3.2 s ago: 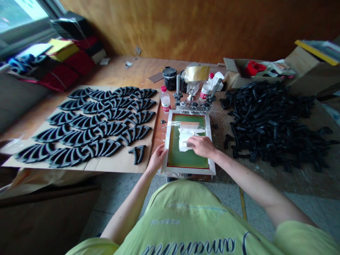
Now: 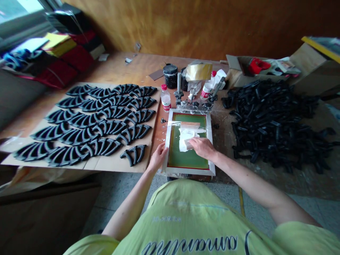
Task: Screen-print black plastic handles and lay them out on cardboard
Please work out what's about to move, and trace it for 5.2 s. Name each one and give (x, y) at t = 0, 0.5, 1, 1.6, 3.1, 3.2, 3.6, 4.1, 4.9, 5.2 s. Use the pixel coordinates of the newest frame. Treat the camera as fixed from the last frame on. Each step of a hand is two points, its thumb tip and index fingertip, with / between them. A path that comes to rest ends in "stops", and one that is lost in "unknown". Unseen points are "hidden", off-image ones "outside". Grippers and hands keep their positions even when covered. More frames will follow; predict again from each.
screen-printing frame with green mesh: (189, 142) (190, 142) (194, 141) (204, 98) (199, 120) (194, 143) (190, 143) (189, 143) (200, 118) (210, 97)
small squeegee: (190, 144) (190, 150) (193, 113) (193, 113) (193, 113) (193, 113) (190, 130) (189, 144) (196, 102) hidden
black plastic handle: hidden hidden hidden (186, 141) (120, 160) stops
left hand: (168, 149)/(166, 145) (168, 149)/(167, 146) (161, 131)/(164, 132) (184, 144)/(187, 147) (148, 110)/(164, 113) (156, 134)/(165, 134) (167, 149)/(164, 143) (167, 149)/(166, 145) (151, 109)/(163, 109) (182, 138)/(184, 141)
right hand: (194, 144)/(190, 145) (194, 150)/(188, 150) (218, 112)/(219, 107) (188, 146)/(190, 147) (202, 139)/(199, 137) (216, 128)/(213, 128) (190, 134)/(190, 131) (195, 146)/(190, 148) unknown

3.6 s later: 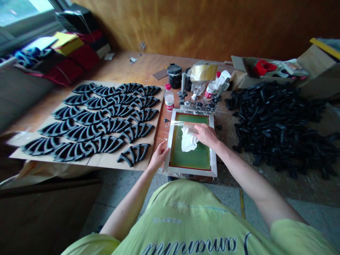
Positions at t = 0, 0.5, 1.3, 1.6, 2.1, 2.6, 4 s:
screen-printing frame with green mesh: (192, 143) (191, 143) (204, 118) (214, 97) stops
small squeegee: (192, 130) (191, 144) (200, 102) hidden hidden hidden hidden
black plastic handle: hidden hidden (195, 144) (194, 140) (123, 159) (116, 158) (119, 159)
black plastic handle: hidden hidden hidden hidden hidden (235, 148) (192, 144)
left hand: (169, 148)/(166, 142) (169, 148)/(168, 144) (155, 108)/(167, 108) (184, 138)/(186, 141) (131, 153)/(134, 156) (125, 156)/(123, 161) (142, 157)/(135, 155)
right hand: (192, 134)/(193, 131) (197, 147)/(192, 148) unknown

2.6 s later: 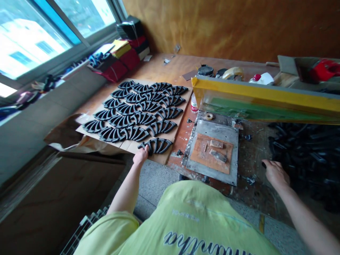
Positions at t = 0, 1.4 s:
black plastic handle: (265, 165) (214, 150)
left hand: (149, 147)/(146, 150) (162, 151)/(157, 148)
right hand: (269, 169)/(261, 162) (214, 149)/(211, 149)

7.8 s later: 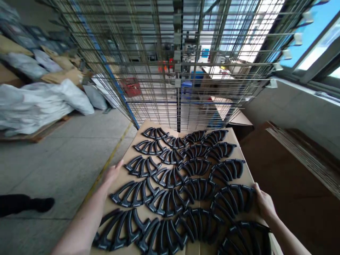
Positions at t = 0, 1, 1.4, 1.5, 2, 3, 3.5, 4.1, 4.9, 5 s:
cardboard sheet with rows of black handles: hidden hidden (173, 170) (173, 169) (172, 166) (172, 166) (173, 163) (172, 163) (173, 163) (182, 147)
hinged wire rack shelf: (179, 99) (179, 99) (179, 99) (179, 99) (177, 109) (179, 126) (178, 130) (178, 133) (176, 150) (176, 157)

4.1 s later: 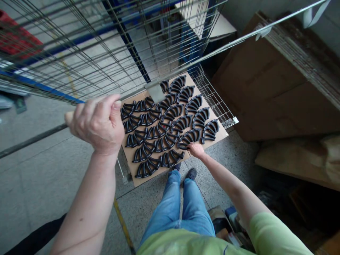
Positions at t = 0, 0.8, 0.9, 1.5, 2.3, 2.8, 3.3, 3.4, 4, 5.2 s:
cardboard sheet with rows of black handles: (167, 127) (168, 126) (165, 103) stops
hinged wire rack shelf: (152, 89) (162, 112) (166, 119) (168, 123) (166, 116) (157, 99) stops
plain brown cardboard sheet: (271, 96) (271, 96) (271, 96) (271, 96) (271, 96) (271, 96) (279, 87) (278, 87) (269, 86) hidden
left hand: (119, 105)/(118, 95) (158, 147)/(159, 142) (165, 153)/(165, 150) (178, 158)/(178, 161) (210, 151)/(208, 152) (316, 119)/(314, 114) outside outside (335, 74)/(333, 72) unknown
right hand: (189, 149)/(189, 149) (207, 147)/(205, 145) (206, 153)/(204, 150) (206, 183)/(203, 181) (251, 222)/(247, 218) (324, 228)/(319, 228) (333, 201)/(328, 204) outside/(332, 198) outside/(328, 184) unknown

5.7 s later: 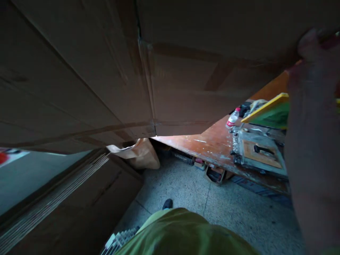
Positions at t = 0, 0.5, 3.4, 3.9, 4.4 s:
plain brown cardboard sheet: (149, 78) (175, 125) hidden hidden (235, 133)
right hand: (281, 90)/(268, 87) (243, 145)/(239, 142) outside outside outside

